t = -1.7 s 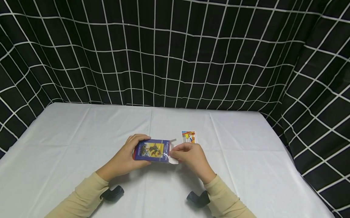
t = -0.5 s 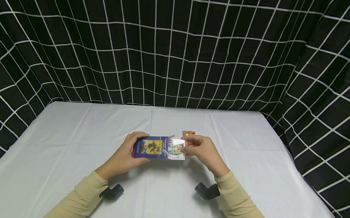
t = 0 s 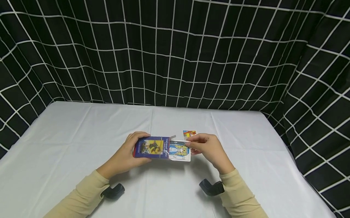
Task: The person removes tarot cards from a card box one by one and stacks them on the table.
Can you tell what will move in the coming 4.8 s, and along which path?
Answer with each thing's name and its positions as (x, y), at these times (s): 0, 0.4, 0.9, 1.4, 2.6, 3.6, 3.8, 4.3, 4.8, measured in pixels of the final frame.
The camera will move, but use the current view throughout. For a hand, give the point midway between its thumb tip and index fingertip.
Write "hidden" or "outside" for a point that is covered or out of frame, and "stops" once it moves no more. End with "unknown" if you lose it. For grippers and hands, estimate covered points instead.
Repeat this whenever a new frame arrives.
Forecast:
tarot card with blue-robed figure: (180, 151) (182, 150) (185, 149) (188, 148) (195, 135) (192, 136) (192, 137) (192, 139) (192, 141)
right hand: (193, 139) (199, 138) (203, 138) (206, 138) (213, 135) (206, 141) (205, 142) (204, 143) (204, 147)

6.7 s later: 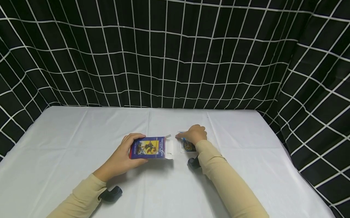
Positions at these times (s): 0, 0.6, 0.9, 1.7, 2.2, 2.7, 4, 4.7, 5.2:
tarot card with blue-robed figure: (188, 144) (187, 141) (185, 134) stops
white tarot card with red juggler: hidden hidden hidden hidden hidden (171, 151) (180, 146) (183, 145) (184, 142)
right hand: (193, 131) (194, 128) (191, 132) (181, 144) (177, 146) (180, 144) (198, 137) (203, 137) (205, 136)

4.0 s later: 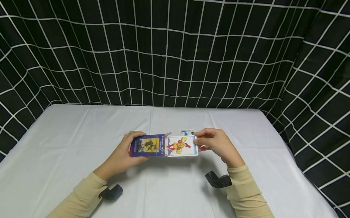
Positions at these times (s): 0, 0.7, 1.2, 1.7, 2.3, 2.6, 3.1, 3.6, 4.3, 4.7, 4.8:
white tarot card with red juggler: (182, 145) (185, 145) (186, 141) (189, 132) (187, 132) (188, 134) (189, 134) (187, 137) stops
right hand: (200, 136) (205, 136) (207, 136) (209, 133) (207, 135) (205, 137) (204, 140) (202, 141) (201, 143) (201, 146) (201, 147)

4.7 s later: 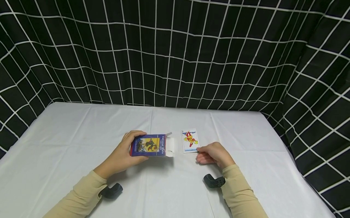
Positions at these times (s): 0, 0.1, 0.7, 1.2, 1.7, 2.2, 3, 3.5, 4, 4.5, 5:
right hand: (202, 148) (202, 148) (202, 150) (202, 150) (203, 142) (193, 135) (183, 142) (180, 145) (179, 145) (182, 143) (186, 141)

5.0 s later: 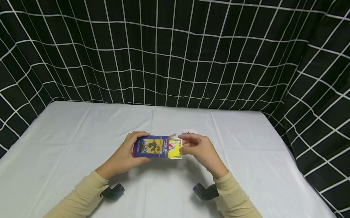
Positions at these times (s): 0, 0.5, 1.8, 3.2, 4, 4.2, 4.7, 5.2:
yellow Magician tarot card: (175, 149) (177, 150) (182, 148) (189, 148) (192, 141) (192, 138) stops
right hand: (187, 141) (188, 139) (198, 137) (208, 137) (212, 135) (212, 135) (211, 137) (207, 139)

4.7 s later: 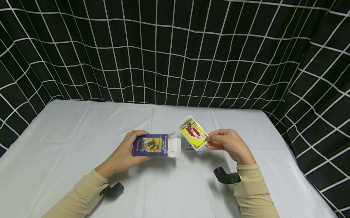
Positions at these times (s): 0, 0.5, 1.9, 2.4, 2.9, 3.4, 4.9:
yellow Magician tarot card: (193, 133) (193, 134) (190, 138) stops
right hand: (211, 136) (208, 138) (204, 143) (204, 146) (203, 148) (204, 148) (204, 143)

